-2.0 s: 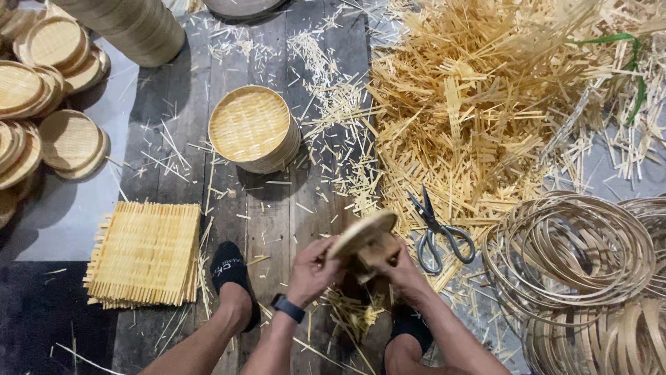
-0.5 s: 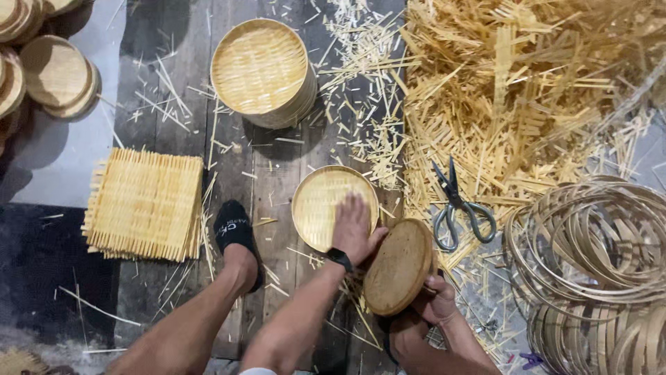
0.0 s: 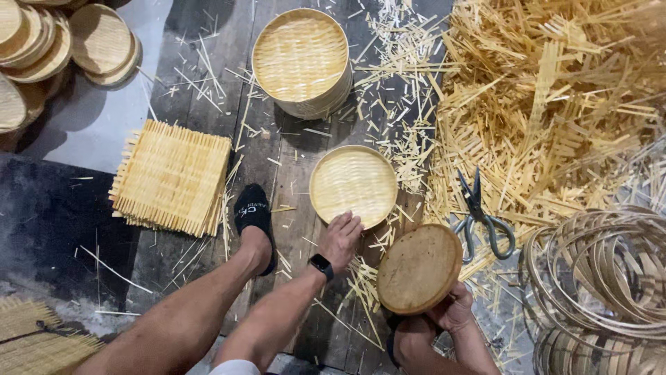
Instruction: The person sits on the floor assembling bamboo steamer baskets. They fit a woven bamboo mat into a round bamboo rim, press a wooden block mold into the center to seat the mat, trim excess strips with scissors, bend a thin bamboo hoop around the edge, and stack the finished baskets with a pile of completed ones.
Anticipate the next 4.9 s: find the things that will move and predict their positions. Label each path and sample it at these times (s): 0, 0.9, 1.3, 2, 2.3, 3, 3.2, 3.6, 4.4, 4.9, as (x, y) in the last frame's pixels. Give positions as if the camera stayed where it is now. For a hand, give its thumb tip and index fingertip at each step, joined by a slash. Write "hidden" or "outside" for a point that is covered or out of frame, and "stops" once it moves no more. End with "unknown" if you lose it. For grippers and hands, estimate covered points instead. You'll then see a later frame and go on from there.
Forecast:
round woven bamboo basket: (353, 187) (297, 52) (298, 61) stops
round wooden mold with block handle: (419, 269) (424, 274) (413, 256) (373, 216) (373, 216) hidden hidden hidden hidden hidden
woven bamboo mat: (172, 176) (172, 176) (172, 176) (172, 170) (185, 188) (371, 227) stops
thin bamboo hoop: hidden hidden hidden hidden hidden hidden hidden hidden (614, 283) (461, 343)
left hand: (354, 238)/(362, 224) (300, 108)/(309, 102) (359, 173)/(357, 173) (218, 188)/(206, 185) (211, 229)/(207, 216) (338, 265)/(365, 254) (338, 255)/(340, 236) (322, 213)/(319, 206) (300, 199)/(286, 183) (447, 198)/(433, 258)
right hand: (452, 284)/(426, 266) (458, 285)/(435, 268) (450, 261)/(426, 244) (426, 259)/(419, 258) (417, 256)/(413, 256) (431, 236)/(414, 233) (408, 230)/(412, 218) (408, 228)/(418, 216) outside (458, 270)/(466, 260)

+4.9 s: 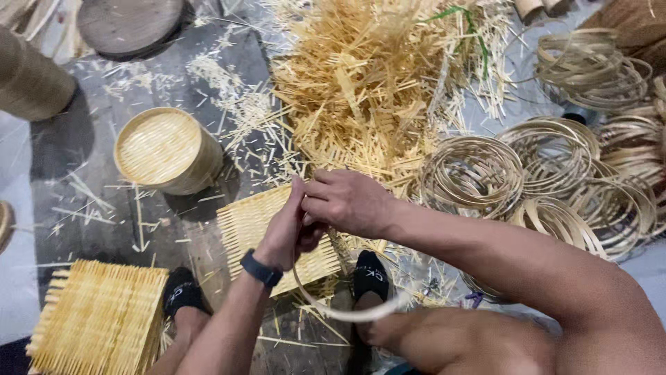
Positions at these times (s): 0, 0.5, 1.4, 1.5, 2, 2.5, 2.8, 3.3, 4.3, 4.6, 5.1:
woven bamboo mat: (276, 240) (276, 240) (276, 240) (276, 240) (276, 240) (276, 240) (276, 240) (276, 240) (284, 226) (282, 229) (274, 230)
thin bamboo hoop: (349, 266) (320, 261) (277, 216) (279, 219) (277, 225) (287, 235) (286, 236) (289, 235) (291, 238) (292, 239) (286, 240)
left hand: (290, 177)/(306, 222) (253, 208)/(284, 232) (205, 207)/(222, 219) (210, 205)/(219, 228) (208, 216)/(226, 217) (247, 244)/(243, 241) (246, 247)/(241, 246) (250, 246)/(246, 246) (272, 204)/(273, 200) stops
right hand: (315, 216)/(315, 206) (276, 221)/(283, 204) (322, 168)/(316, 188) (325, 165)/(326, 185) (311, 189)/(307, 190) (322, 215)/(323, 205) (321, 218)/(322, 208) (323, 217)/(325, 208) (283, 286)/(266, 253) (284, 293)/(274, 257) (277, 208)/(275, 198)

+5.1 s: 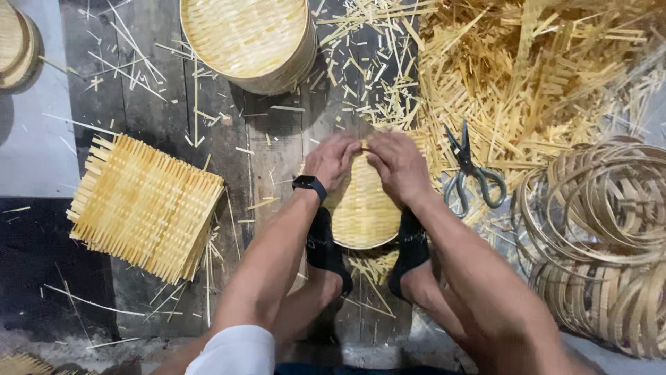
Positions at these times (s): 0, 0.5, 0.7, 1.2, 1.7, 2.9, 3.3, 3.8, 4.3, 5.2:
round wooden mold with block handle: hidden hidden hidden hidden (373, 178) (364, 195) (366, 192) (365, 192) (376, 198) (371, 195)
woven bamboo mat: (364, 195) (362, 197) (360, 199) (359, 196) (379, 177) (366, 197) (367, 194) (368, 194) (378, 199) (375, 196)
thin bamboo hoop: (364, 198) (362, 197) (360, 199) (358, 196) (374, 169) (364, 196) (364, 193) (364, 193) (374, 197) (369, 195)
large metal scissors: (468, 170) (468, 170) (468, 170) (468, 170) (468, 170) (428, 218) (442, 208) (437, 205) (426, 184) (429, 177)
left hand: (357, 145)/(357, 144) (358, 142)/(349, 152) (357, 144)/(351, 153) (346, 143)/(338, 160) (359, 167)/(343, 158) (388, 218)/(374, 170) (383, 228)/(383, 172) (385, 212)/(367, 168) (380, 219)/(379, 173) (384, 225)/(377, 176)
right hand: (370, 159)/(371, 145) (386, 151)/(387, 155) (386, 148)/(386, 168) (383, 147)/(387, 168) (553, 177)/(566, 186) (407, 220)/(411, 232) (429, 222)/(444, 233) (427, 219)/(445, 208) (436, 198)/(453, 190) (437, 184)/(447, 175)

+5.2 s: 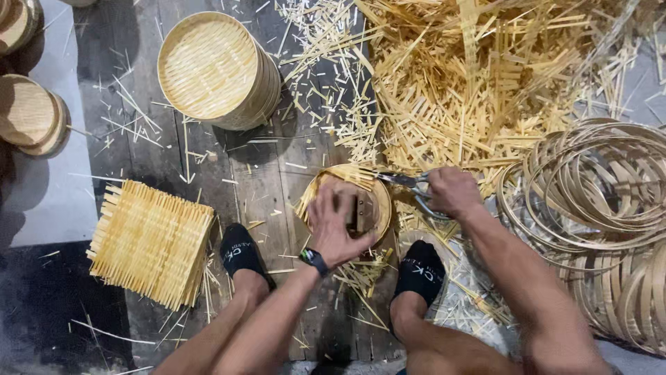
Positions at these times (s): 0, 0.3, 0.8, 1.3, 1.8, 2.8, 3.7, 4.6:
round wooden mold with block handle: (351, 207) (354, 208) (353, 210) (353, 215) (349, 207) (338, 203) (346, 208) (359, 222)
woven bamboo mat: (347, 206) (351, 207) (351, 209) (352, 214) (349, 207) (338, 203) (346, 208) (359, 221)
thin bamboo hoop: (349, 207) (353, 208) (352, 210) (352, 215) (349, 207) (338, 203) (346, 208) (359, 221)
large metal scissors: (414, 184) (407, 184) (416, 185) (408, 181) (398, 174) (413, 174) (402, 176) (441, 169)
left hand: (368, 235)/(353, 188) (369, 234)/(367, 196) (362, 241)/(370, 201) (349, 246)/(372, 217) (372, 232)/(355, 188) (375, 216)/(346, 181) (363, 235)/(379, 210) (352, 177)/(346, 176)

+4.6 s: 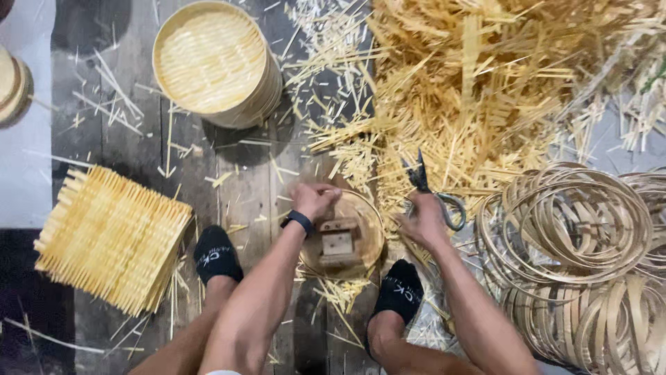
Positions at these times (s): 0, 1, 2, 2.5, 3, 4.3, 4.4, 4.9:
round wooden mold with block handle: (340, 235) (339, 235) (364, 218) (363, 211) (388, 232) (440, 193) stops
woven bamboo mat: (340, 234) (339, 235) (356, 213) (358, 201) (305, 210) (334, 225) (338, 227) (343, 230)
thin bamboo hoop: (340, 234) (339, 235) (356, 213) (358, 201) (305, 210) (334, 225) (338, 227) (343, 230)
left hand: (338, 191)/(331, 189) (303, 220)/(297, 218) (338, 237)/(332, 215) (349, 211)/(344, 196) (268, 174)/(270, 189) (290, 225)/(288, 219) (293, 228)/(290, 221) (299, 227)/(297, 221)
right hand: (398, 217)/(411, 198) (377, 234)/(380, 236) (364, 227)/(380, 202) (353, 230)/(368, 212) (405, 251)/(402, 230) (377, 209)/(378, 204) (380, 211)/(380, 207) (384, 211)/(381, 209)

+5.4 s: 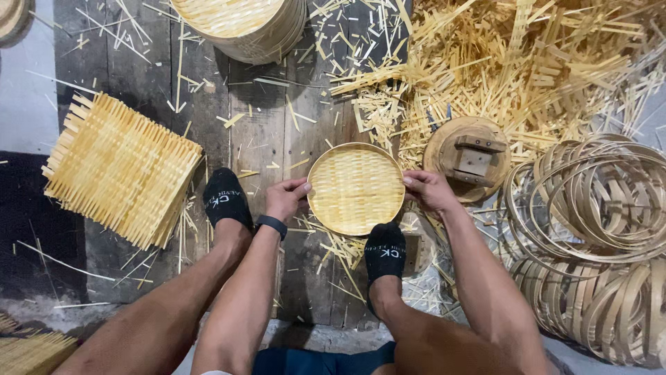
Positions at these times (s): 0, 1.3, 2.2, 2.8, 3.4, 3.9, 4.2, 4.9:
woven bamboo mat: (356, 190) (357, 189) (351, 202) (350, 201) (356, 173) (357, 171) (357, 103) outside
thin bamboo hoop: (356, 190) (357, 189) (351, 202) (350, 201) (356, 173) (357, 171) (357, 103) outside
left hand: (310, 184)/(308, 179) (308, 183)/(309, 181) (356, 161)/(359, 159) (357, 155)/(358, 152) (315, 183)/(293, 166) (352, 223)/(362, 204) (323, 153)/(335, 144) (244, 32)/(254, 26)
right hand: (401, 175)/(395, 170) (405, 174)/(398, 171) (375, 166)/(369, 163) (377, 163)/(369, 161) (414, 169)/(409, 163) (421, 185)/(415, 183) (412, 210)/(406, 206) (408, 213)/(405, 208)

